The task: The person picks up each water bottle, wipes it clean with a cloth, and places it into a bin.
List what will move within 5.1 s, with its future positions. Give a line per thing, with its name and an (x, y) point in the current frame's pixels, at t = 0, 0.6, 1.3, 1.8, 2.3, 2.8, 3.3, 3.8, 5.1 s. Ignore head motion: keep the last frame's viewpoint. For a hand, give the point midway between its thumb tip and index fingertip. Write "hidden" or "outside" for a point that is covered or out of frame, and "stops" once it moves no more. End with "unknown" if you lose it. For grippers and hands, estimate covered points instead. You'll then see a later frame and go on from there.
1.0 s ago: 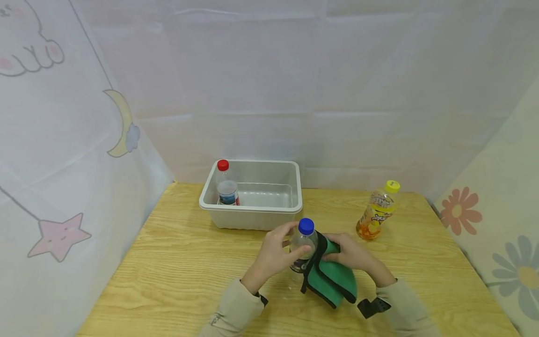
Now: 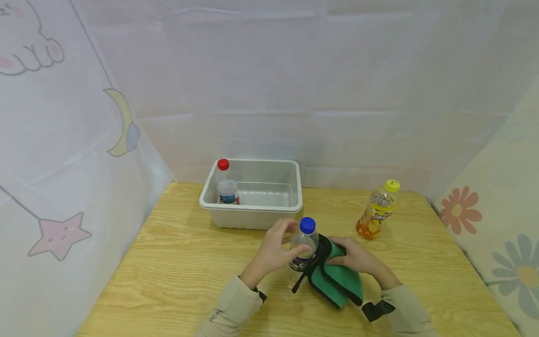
green cloth with black trim: (334, 273) (341, 266) (342, 256) (339, 252) (334, 252) (334, 255) (334, 257) (332, 262) (332, 274)
right hand: (327, 253) (338, 246) (337, 236) (334, 233) (328, 231) (327, 233) (326, 237) (326, 242) (322, 255)

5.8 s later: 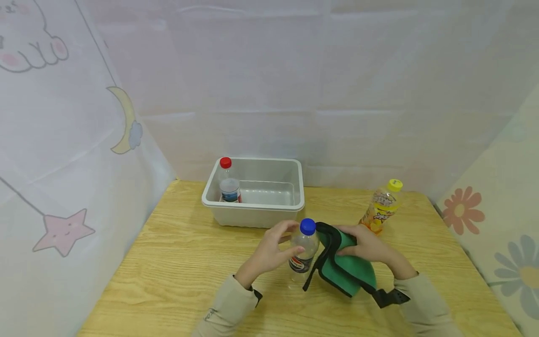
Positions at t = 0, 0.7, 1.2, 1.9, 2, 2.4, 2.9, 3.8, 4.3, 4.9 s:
green cloth with black trim: (344, 263) (342, 255) (340, 253) (334, 254) (334, 254) (333, 257) (330, 262) (331, 272) (338, 262) (341, 252)
right hand: (337, 243) (336, 234) (333, 233) (328, 233) (327, 234) (327, 236) (326, 242) (324, 251) (332, 243) (336, 233)

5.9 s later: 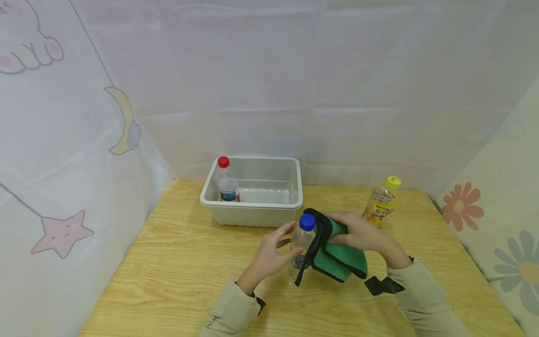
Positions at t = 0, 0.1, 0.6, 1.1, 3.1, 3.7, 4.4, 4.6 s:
green cloth with black trim: (334, 249) (334, 249) (332, 253) (328, 258) (355, 280) (353, 285) (343, 282) (343, 282)
right hand: (328, 229) (327, 228) (325, 233) (324, 238) (353, 259) (346, 267) (344, 238) (336, 223)

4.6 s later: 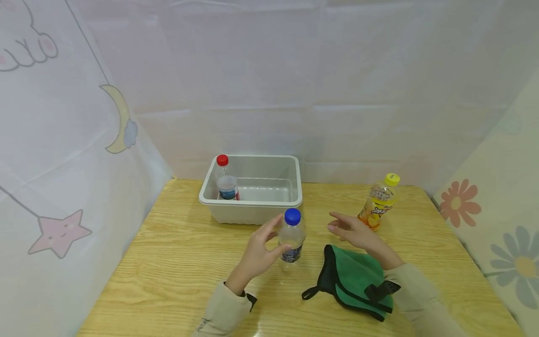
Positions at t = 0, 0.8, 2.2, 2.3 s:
clear bottle with blue cap: (291, 243) (276, 230) (257, 171) (255, 167)
left hand: (293, 231) (276, 220) (251, 158) (250, 156)
right hand: (336, 221) (308, 200) (301, 201) (301, 201)

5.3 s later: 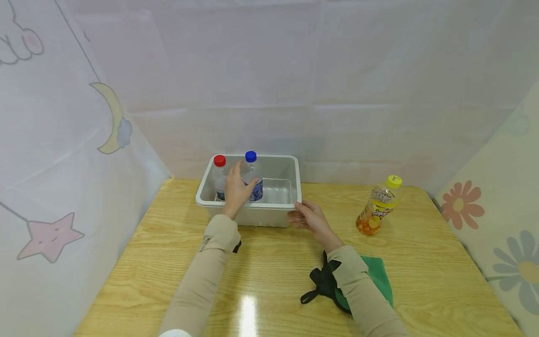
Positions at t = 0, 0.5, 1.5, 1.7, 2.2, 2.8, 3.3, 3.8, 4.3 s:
green cloth with black trim: (340, 288) (340, 288) (340, 288) (340, 288) (340, 288) (353, 288) (355, 290) (374, 296) (393, 294)

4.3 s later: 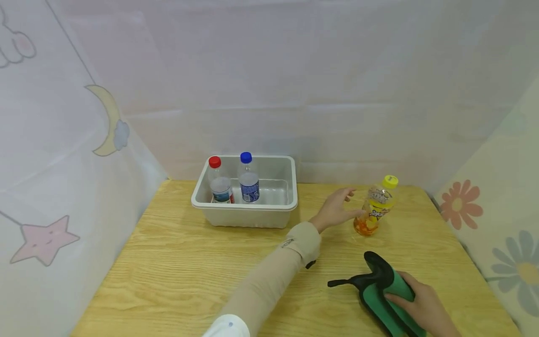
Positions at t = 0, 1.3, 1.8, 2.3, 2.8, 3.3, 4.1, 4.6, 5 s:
green cloth with black trim: (387, 296) (392, 297) (396, 295) (395, 292) (394, 288) (389, 283) (373, 261) (365, 257) (357, 256)
iced tea bottle with yellow cap: (376, 207) (373, 207) (367, 212) (358, 220) (349, 224) (334, 229) (313, 235) (302, 245) (298, 246)
left hand: (369, 200) (386, 197) (381, 201) (371, 208) (361, 214) (344, 217) (320, 225) (309, 235) (302, 237)
right hand: (393, 287) (403, 291) (411, 286) (411, 283) (408, 278) (402, 271) (386, 247) (376, 240) (364, 237)

